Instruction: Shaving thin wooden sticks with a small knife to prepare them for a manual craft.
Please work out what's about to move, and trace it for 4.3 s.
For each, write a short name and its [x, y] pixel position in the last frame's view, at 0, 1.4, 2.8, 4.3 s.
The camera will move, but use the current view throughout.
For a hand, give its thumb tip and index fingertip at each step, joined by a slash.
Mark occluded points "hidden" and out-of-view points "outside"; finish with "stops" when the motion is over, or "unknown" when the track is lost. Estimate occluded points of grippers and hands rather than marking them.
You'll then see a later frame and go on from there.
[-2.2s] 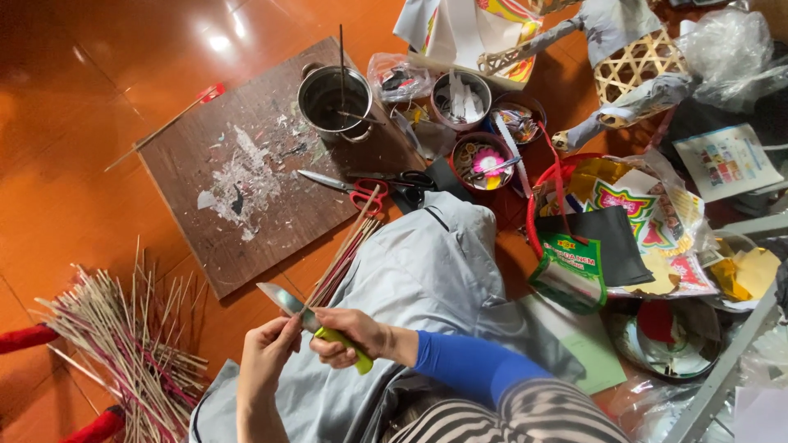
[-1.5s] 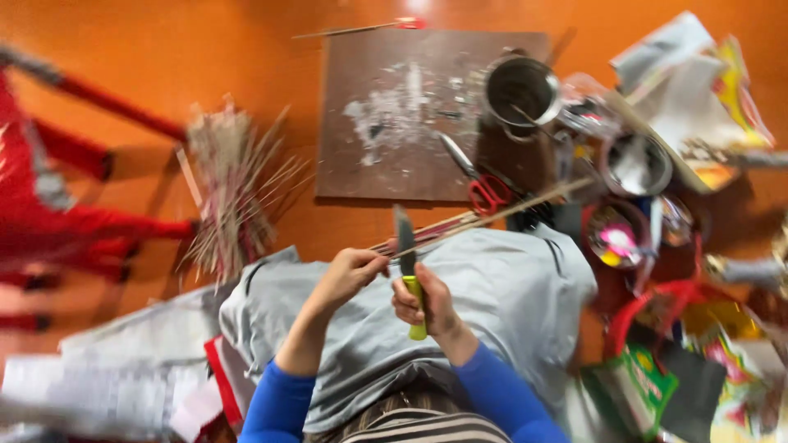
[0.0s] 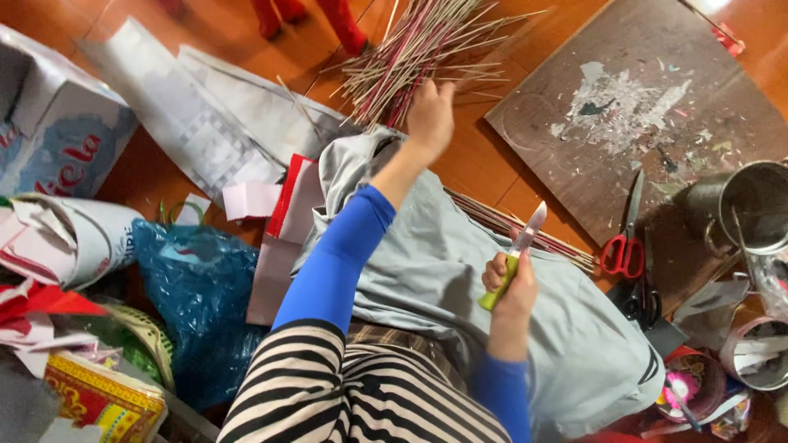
small knife with yellow-green handle: [513, 256] [507, 265] [505, 259] [555, 272]
left hand: [448, 92]/[445, 85] [379, 115]/[380, 111] [484, 202]/[486, 197] [478, 155]/[485, 153]
right hand: [527, 251]/[512, 232] [524, 256]/[509, 240] [521, 249]/[513, 236] [574, 269]/[563, 268]

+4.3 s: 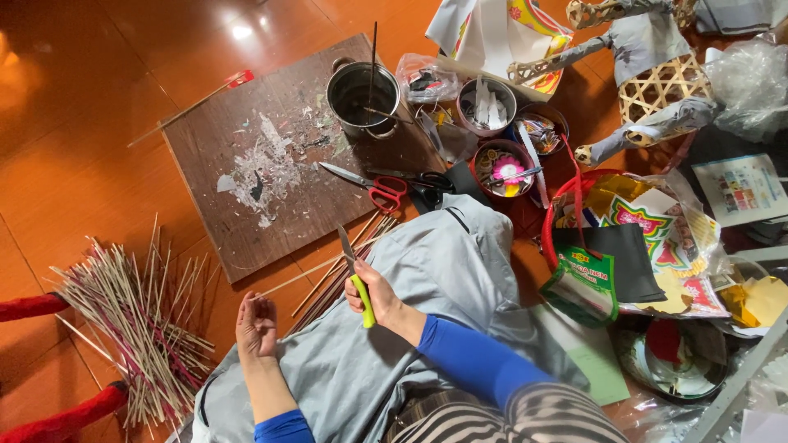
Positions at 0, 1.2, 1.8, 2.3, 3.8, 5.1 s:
small knife with yellow-green handle: [355, 277] [345, 285] [345, 282] [330, 301] [310, 312] [335, 327]
thin wooden stick: [313, 269] [230, 305] [289, 315] [288, 311] hidden [236, 383]
left hand: [247, 301]/[249, 293] [188, 336]/[184, 335] [269, 318]/[263, 316] [270, 310]/[264, 310] [274, 303]/[269, 300] [295, 325]/[298, 318]
right hand: [355, 261]/[353, 269] [344, 272]/[328, 272] [343, 270]/[326, 271] [330, 286]/[306, 280] [309, 305]/[281, 294] [341, 309]/[314, 319]

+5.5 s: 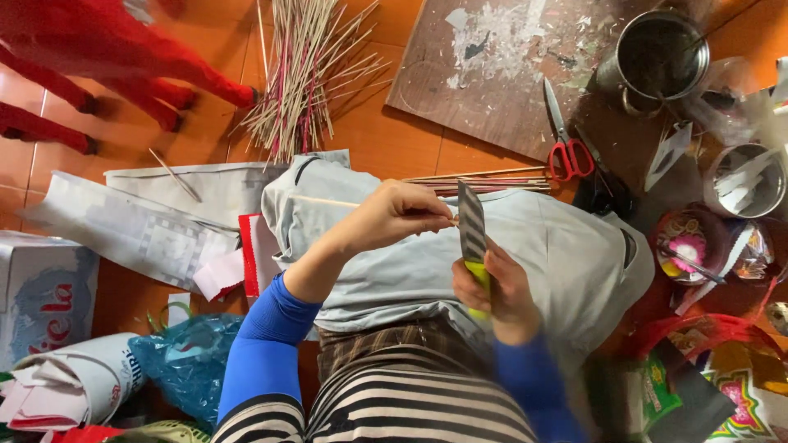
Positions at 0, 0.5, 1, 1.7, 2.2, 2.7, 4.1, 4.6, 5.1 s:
small knife with yellow-green handle: [474, 255] [469, 261] [466, 273] [456, 274] [457, 265] [460, 259] [458, 250] [458, 248] [465, 245]
thin wooden stick: [373, 209] [368, 203] [357, 206] [355, 232] [350, 241] [349, 251] [391, 255] [409, 246] [432, 242]
left hand: [446, 225]/[450, 219] [441, 236]/[445, 229] [438, 253]/[443, 244] [439, 272]/[447, 264] [435, 258]/[441, 253] [434, 260]/[437, 258] [442, 248]/[454, 243] [446, 249]/[450, 252] [450, 245]/[456, 241]
right hand: [493, 249]/[457, 234] [488, 265]/[451, 249] [483, 282]/[454, 275] [475, 281]/[460, 266] [475, 267]/[442, 252] [477, 260]/[445, 243] [481, 245]/[449, 224] [476, 245]/[447, 217] [482, 240]/[454, 218]

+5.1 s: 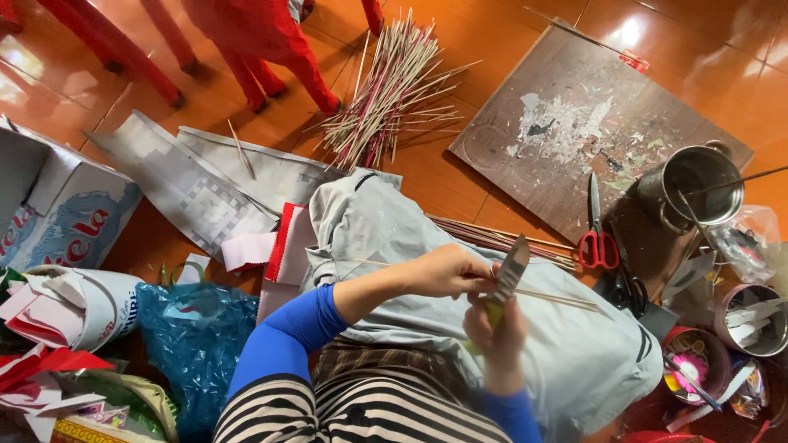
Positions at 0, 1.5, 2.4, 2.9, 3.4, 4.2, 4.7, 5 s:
small knife with yellow-green handle: [500, 295] [507, 294] [508, 290] [487, 289] [453, 285] [451, 293] [470, 287] [470, 285]
thin wooden stick: [474, 282] [571, 297] [600, 294] [613, 288] [581, 288] hidden hidden hidden
left hand: [492, 289]/[497, 288] [489, 281]/[486, 286] [486, 279]/[481, 286] [482, 283]/[475, 289] [480, 285]/[487, 275] [392, 141]/[391, 138] [460, 199]/[460, 195] [473, 238]/[474, 233]
right hand: [517, 296]/[495, 268] [528, 294]/[501, 262] [519, 290]/[497, 261] [505, 288]/[483, 263] [461, 282]/[445, 284] [460, 284]/[438, 273] [480, 282]/[466, 264] [482, 281]/[471, 264]

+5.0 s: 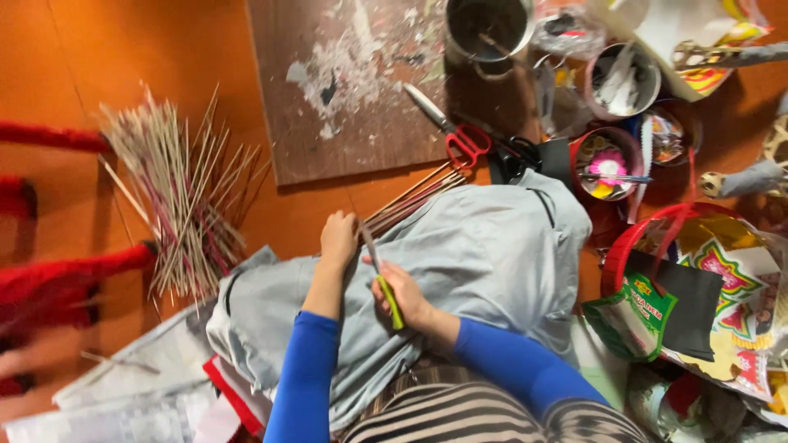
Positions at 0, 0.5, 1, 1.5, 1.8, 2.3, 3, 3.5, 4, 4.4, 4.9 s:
small knife with yellow-green handle: [379, 276] [376, 266] [375, 252] [366, 250] [387, 245] [378, 249] [368, 255] [349, 258] [411, 232] [453, 193] [467, 196]
thin wooden stick: hidden hidden [288, 178] [280, 234] [316, 219] [298, 233] [271, 253] [222, 338] [262, 359] [273, 348] [274, 347]
left hand: [358, 227]/[355, 223] [341, 225]/[345, 218] [344, 235]/[346, 230] [214, 214]/[209, 205] [265, 225]/[262, 215] [304, 214]/[299, 207] [325, 250]/[327, 235] [330, 269]/[330, 260] [339, 283]/[339, 277] [333, 283]/[329, 276] [332, 285]/[329, 279]
right hand: [383, 266]/[366, 259] [379, 255]/[362, 253] [367, 259]/[371, 254] [368, 263]/[372, 257] [372, 248]/[370, 237] [382, 241]/[361, 229] [371, 262]/[358, 220] [362, 272]/[345, 245] [404, 209]/[398, 188] [433, 194]/[430, 184] [443, 191]/[448, 186]

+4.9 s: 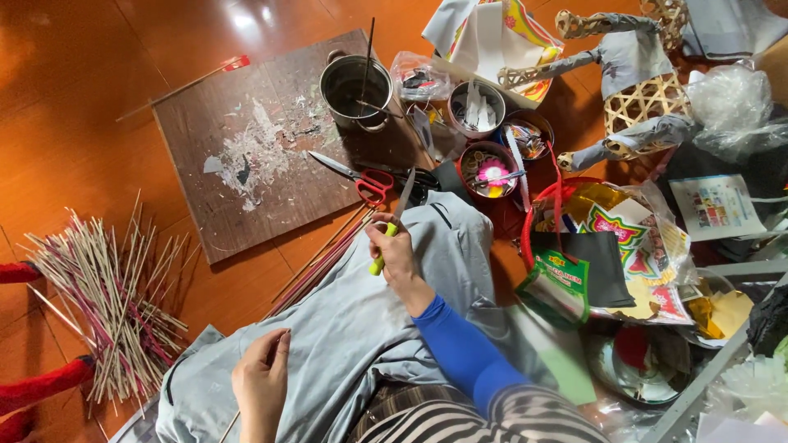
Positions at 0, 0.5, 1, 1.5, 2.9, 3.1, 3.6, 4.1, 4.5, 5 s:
small knife with yellow-green handle: [394, 223] [378, 231] [374, 233] [345, 252] [317, 316] [317, 317] [312, 316] [309, 325] [316, 331] [357, 347]
thin wooden stick: [238, 416] [237, 417] [239, 419] [230, 415] [180, 395] [179, 396] [210, 392] [220, 390] [222, 392] [205, 415]
left hand: [286, 337]/[283, 333] [286, 336]/[282, 332] [288, 336]/[284, 331] [277, 331]/[274, 326] [266, 326]/[260, 320] [268, 324]/[261, 320] [272, 328]/[264, 319] [274, 330]/[274, 321] [280, 334]/[283, 330] [296, 374]/[296, 369]
right hand: [373, 224]/[375, 219] [358, 232]/[362, 237] [355, 234]/[361, 244] [329, 267]/[326, 256] [325, 309]/[299, 303] [326, 310]/[299, 305] [320, 304]/[289, 303] [315, 313]/[286, 316] [323, 316]/[295, 323] [360, 328]/[343, 348]

